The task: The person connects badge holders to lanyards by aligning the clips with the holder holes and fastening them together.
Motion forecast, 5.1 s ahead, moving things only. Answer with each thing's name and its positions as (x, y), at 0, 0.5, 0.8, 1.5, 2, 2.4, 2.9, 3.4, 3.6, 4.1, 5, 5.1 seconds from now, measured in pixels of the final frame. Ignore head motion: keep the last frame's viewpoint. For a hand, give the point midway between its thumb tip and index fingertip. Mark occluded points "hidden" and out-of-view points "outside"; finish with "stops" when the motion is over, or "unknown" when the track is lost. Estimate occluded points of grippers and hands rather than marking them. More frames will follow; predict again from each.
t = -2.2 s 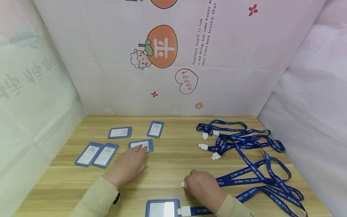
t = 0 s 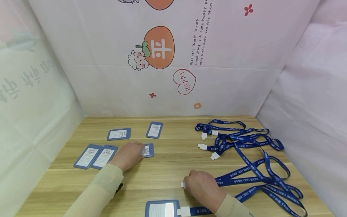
blue badge holder: (143, 151) (143, 153) (145, 155) (147, 160) (149, 163) (152, 169) (155, 173) (157, 175) (158, 177) (160, 180) (164, 185) (164, 185)
left hand: (147, 152) (148, 154) (149, 156) (152, 161) (154, 163) (157, 168) (159, 173) (160, 176) (162, 177) (164, 181) (168, 186) (168, 186)

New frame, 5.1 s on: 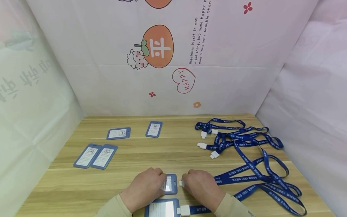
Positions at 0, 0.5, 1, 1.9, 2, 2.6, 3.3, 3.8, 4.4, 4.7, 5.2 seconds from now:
left hand: (168, 185) (169, 187) (169, 187) (169, 187) (169, 187) (169, 186) (169, 186) (169, 186) (169, 187) (170, 187) (172, 191)

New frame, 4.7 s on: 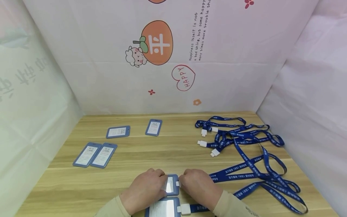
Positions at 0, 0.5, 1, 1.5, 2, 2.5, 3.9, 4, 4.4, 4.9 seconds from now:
blue lanyard with white clip: (243, 176) (247, 177) (246, 178) (244, 177) (254, 177) stops
right hand: (184, 186) (186, 188) (185, 188) (185, 185) (212, 159) (218, 155) (220, 160) (219, 161) (218, 165) (214, 168)

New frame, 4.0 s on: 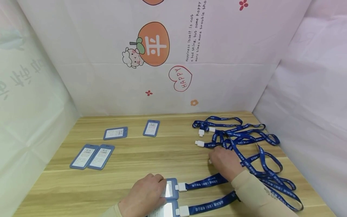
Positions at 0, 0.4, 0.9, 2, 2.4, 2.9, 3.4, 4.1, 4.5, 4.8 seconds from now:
blue lanyard with white clip: (243, 142) (242, 144) (241, 146) (236, 151) (233, 153) (232, 154) stops
left hand: (170, 192) (170, 192) (170, 192) (170, 191) (169, 191) (169, 190) (168, 189) (164, 185) (156, 175) (140, 164)
right hand: (217, 161) (216, 164) (211, 167) (196, 172) (192, 174) (188, 174) stops

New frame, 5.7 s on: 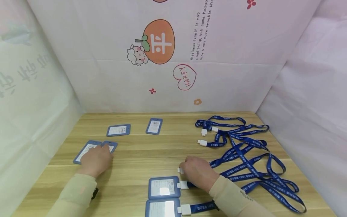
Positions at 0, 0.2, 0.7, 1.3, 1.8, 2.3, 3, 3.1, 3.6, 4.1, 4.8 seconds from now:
blue badge holder: (104, 153) (105, 153) (107, 153) (116, 154) (123, 155) (129, 157) (140, 160) (142, 160) (150, 162) (154, 163) (159, 166)
left hand: (112, 153) (111, 155) (115, 156) (123, 157) (130, 157) (136, 158) (146, 161) (147, 161) (153, 163) (157, 164) (162, 166)

